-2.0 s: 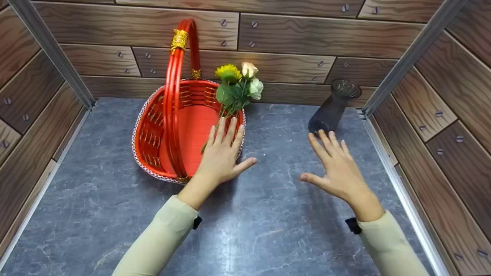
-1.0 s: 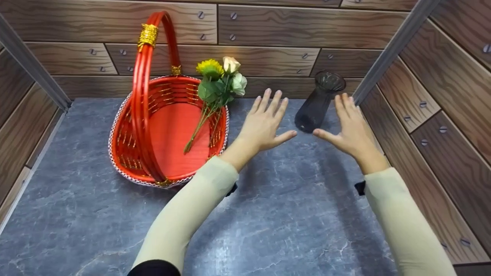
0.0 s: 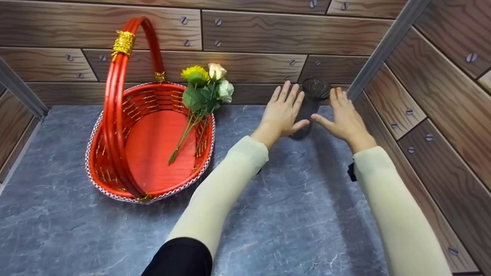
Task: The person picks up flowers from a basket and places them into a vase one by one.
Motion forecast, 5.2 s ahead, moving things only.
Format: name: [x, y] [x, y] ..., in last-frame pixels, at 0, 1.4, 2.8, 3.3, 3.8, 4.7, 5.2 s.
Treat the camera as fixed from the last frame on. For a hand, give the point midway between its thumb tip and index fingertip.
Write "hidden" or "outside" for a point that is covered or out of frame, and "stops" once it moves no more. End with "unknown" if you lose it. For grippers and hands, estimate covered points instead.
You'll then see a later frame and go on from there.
dark glass vase: [308, 107] [306, 108] [287, 117] [281, 121] [276, 124] [270, 129] [267, 132]
left hand: [311, 112] [313, 100] [295, 100] [289, 103] [283, 107] unknown
right hand: [328, 108] [328, 97] unknown

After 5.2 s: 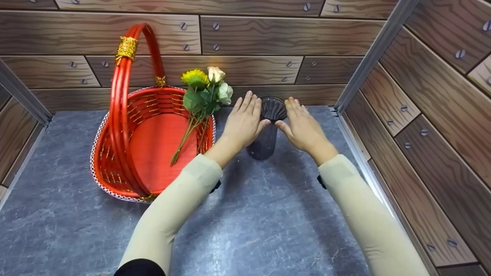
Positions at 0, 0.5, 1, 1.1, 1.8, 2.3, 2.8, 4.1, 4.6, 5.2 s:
dark glass vase: [266, 131] [264, 133] [260, 135] [260, 135] stops
left hand: [271, 114] [268, 116] [265, 119] [264, 119] [247, 108] [197, 79] [101, 95] [141, 151] [134, 147] [132, 147]

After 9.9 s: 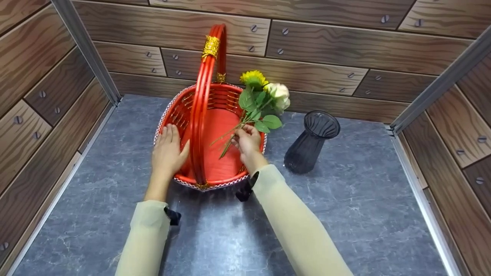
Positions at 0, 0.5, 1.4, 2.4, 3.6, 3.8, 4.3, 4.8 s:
peach rose: [262, 109] [257, 100] [288, 89] [325, 88] [367, 69] [358, 69] [320, 85] [302, 96]
right hand: [245, 133] [248, 127] [275, 119] [303, 115] [345, 105] [342, 108] [325, 118] [318, 125]

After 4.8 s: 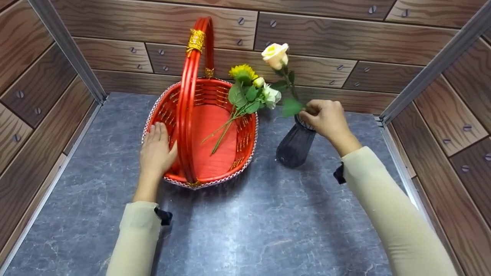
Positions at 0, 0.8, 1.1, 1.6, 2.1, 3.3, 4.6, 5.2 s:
peach rose: [291, 90] [299, 105] stops
right hand: [308, 118] [318, 119] [316, 117] [281, 121] [250, 129] [227, 131] [229, 132] [232, 131]

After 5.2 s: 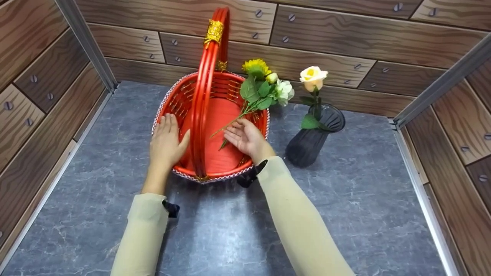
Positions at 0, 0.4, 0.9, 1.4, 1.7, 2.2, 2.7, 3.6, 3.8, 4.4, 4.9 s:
white rose with bud: [262, 102] [262, 102] [260, 103] [260, 104] [259, 103] [259, 103] [260, 99] [263, 95] [268, 92] [276, 85] [276, 81]
right hand: [242, 126] [244, 125] [247, 124] [248, 121] [247, 122] [247, 121] [245, 122] [253, 123] [258, 124] [270, 126] [280, 132]

